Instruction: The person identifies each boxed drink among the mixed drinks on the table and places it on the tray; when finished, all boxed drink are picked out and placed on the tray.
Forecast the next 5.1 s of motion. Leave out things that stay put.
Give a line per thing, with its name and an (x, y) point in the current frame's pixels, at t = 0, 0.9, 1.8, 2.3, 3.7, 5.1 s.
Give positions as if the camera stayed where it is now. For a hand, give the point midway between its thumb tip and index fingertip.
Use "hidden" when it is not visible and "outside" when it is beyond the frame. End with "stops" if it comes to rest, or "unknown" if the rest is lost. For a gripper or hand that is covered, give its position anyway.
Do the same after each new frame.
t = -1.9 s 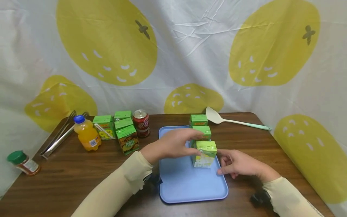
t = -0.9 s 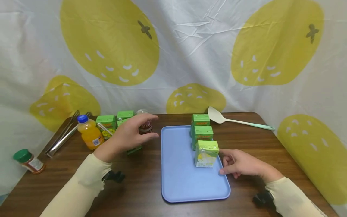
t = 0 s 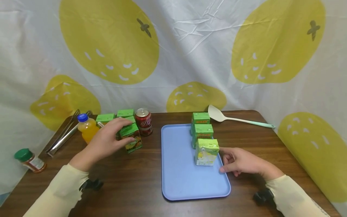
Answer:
green drink carton with brown picture: (131, 138) (130, 137) (131, 139) (131, 140) (137, 142) (171, 127)
left hand: (138, 130) (137, 132) (137, 132) (136, 133) (141, 137) (173, 123)

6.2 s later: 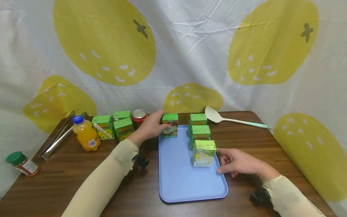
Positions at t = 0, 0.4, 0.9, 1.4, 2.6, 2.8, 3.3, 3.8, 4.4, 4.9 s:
left hand: (173, 119) (173, 119) (172, 117) (169, 116) (138, 121) (135, 122) (132, 124) stops

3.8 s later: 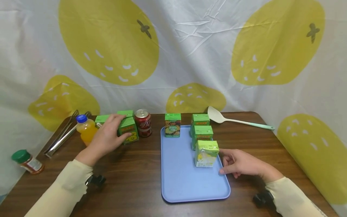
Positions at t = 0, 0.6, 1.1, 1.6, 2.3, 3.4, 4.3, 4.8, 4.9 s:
green drink carton with yellow flowers: (129, 130) (129, 130) (129, 132) (129, 132) (129, 132) (137, 135) (156, 134) (167, 136) (169, 136)
left hand: (133, 124) (132, 124) (132, 125) (131, 125) (131, 126) (139, 129) (158, 128) (169, 130) (170, 131)

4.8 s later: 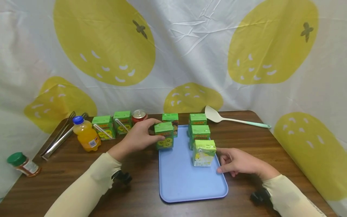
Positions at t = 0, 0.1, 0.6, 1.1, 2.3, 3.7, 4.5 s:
green drink carton with yellow flowers: (164, 136) (166, 136) (172, 138) stops
left hand: (166, 130) (168, 131) (174, 132) (175, 133) (170, 130) (134, 113) (117, 112)

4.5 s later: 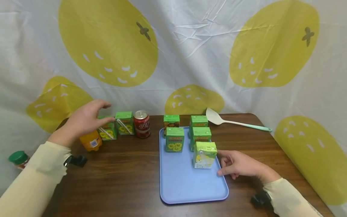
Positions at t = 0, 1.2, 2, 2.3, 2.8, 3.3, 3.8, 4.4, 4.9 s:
green drink carton with straw: (107, 129) (108, 128) (108, 128) (107, 128) (107, 127) (105, 123) (104, 122) (114, 127) (129, 133)
left hand: (119, 112) (111, 121) (110, 124) (111, 124) (110, 124) (110, 120) (109, 119) (118, 122) (133, 127)

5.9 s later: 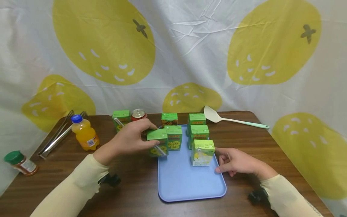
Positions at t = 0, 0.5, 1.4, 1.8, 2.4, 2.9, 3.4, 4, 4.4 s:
green drink carton with straw: (158, 143) (168, 149) (177, 153) stops
left hand: (160, 137) (171, 141) (179, 145) (179, 145) (160, 123) (137, 108) (132, 115) (128, 115) (128, 116)

